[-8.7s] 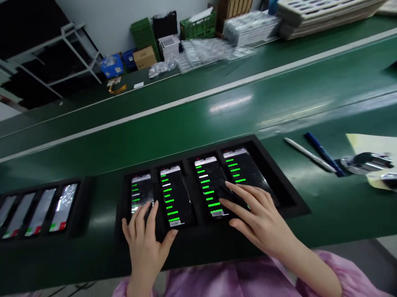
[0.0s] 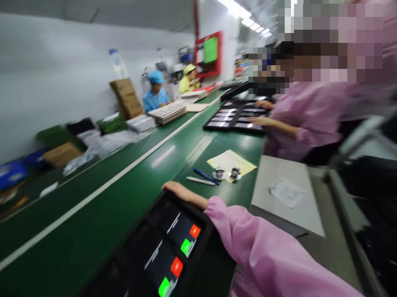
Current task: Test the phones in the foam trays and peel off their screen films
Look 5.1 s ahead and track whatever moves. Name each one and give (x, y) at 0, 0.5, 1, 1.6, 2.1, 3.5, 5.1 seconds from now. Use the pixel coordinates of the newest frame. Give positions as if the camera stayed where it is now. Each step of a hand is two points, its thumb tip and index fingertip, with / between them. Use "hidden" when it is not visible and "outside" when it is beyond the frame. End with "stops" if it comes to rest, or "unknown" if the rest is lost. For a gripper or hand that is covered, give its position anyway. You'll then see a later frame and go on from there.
black foam tray of four phones: (143, 264) (140, 280) stops
right hand: (161, 179)/(160, 179) (195, 258)/(186, 251) (180, 264)/(159, 267) (162, 216)/(165, 211) (156, 237)/(158, 234) (143, 250)/(142, 244) (160, 186)/(161, 182)

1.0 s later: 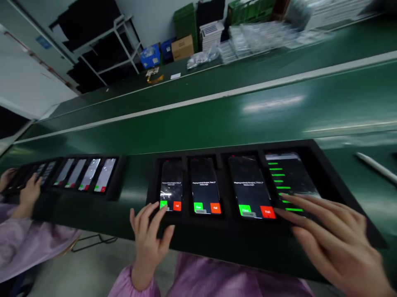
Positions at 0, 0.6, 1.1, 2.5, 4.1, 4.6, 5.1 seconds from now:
left hand: (170, 220)/(169, 204) (163, 171)/(166, 167) (182, 185)/(188, 176) (184, 182)/(184, 171) (160, 143)/(157, 140) (198, 166)/(199, 167) unknown
right hand: (294, 228)/(275, 209) (292, 169)/(282, 164) (270, 180)/(263, 177) (241, 175)/(237, 169) (298, 132)/(297, 129) (283, 160)/(280, 160) unknown

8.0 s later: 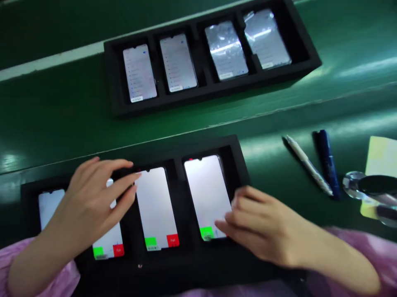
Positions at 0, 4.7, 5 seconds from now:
black foam tray of four phones: (131, 219) (144, 212) (155, 203)
clear screen film with label: (211, 219) (231, 202) (231, 202)
clear screen film with label: (157, 208) (154, 187) (171, 166)
left hand: (131, 186)/(140, 176) (16, 228)/(33, 207) (30, 212)/(48, 199)
right hand: (227, 223)/(219, 226) (165, 171)/(166, 174) (181, 157)/(188, 158)

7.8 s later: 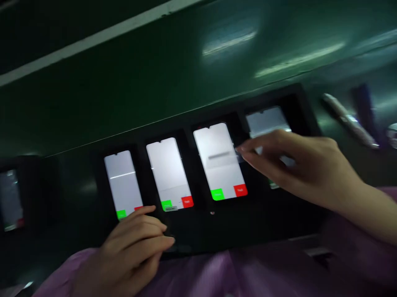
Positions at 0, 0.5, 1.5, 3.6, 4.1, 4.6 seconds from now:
clear screen film with label: (177, 231) (148, 224) (161, 147) (141, 169) stops
clear screen film with label: (123, 183) (123, 183) (127, 183) (101, 206) (130, 195) (113, 141)
left hand: (154, 240)/(173, 243) (106, 228)/(119, 231) (109, 161)/(111, 155) (71, 203)/(74, 202) (74, 180)/(66, 170) (74, 186)/(86, 174)

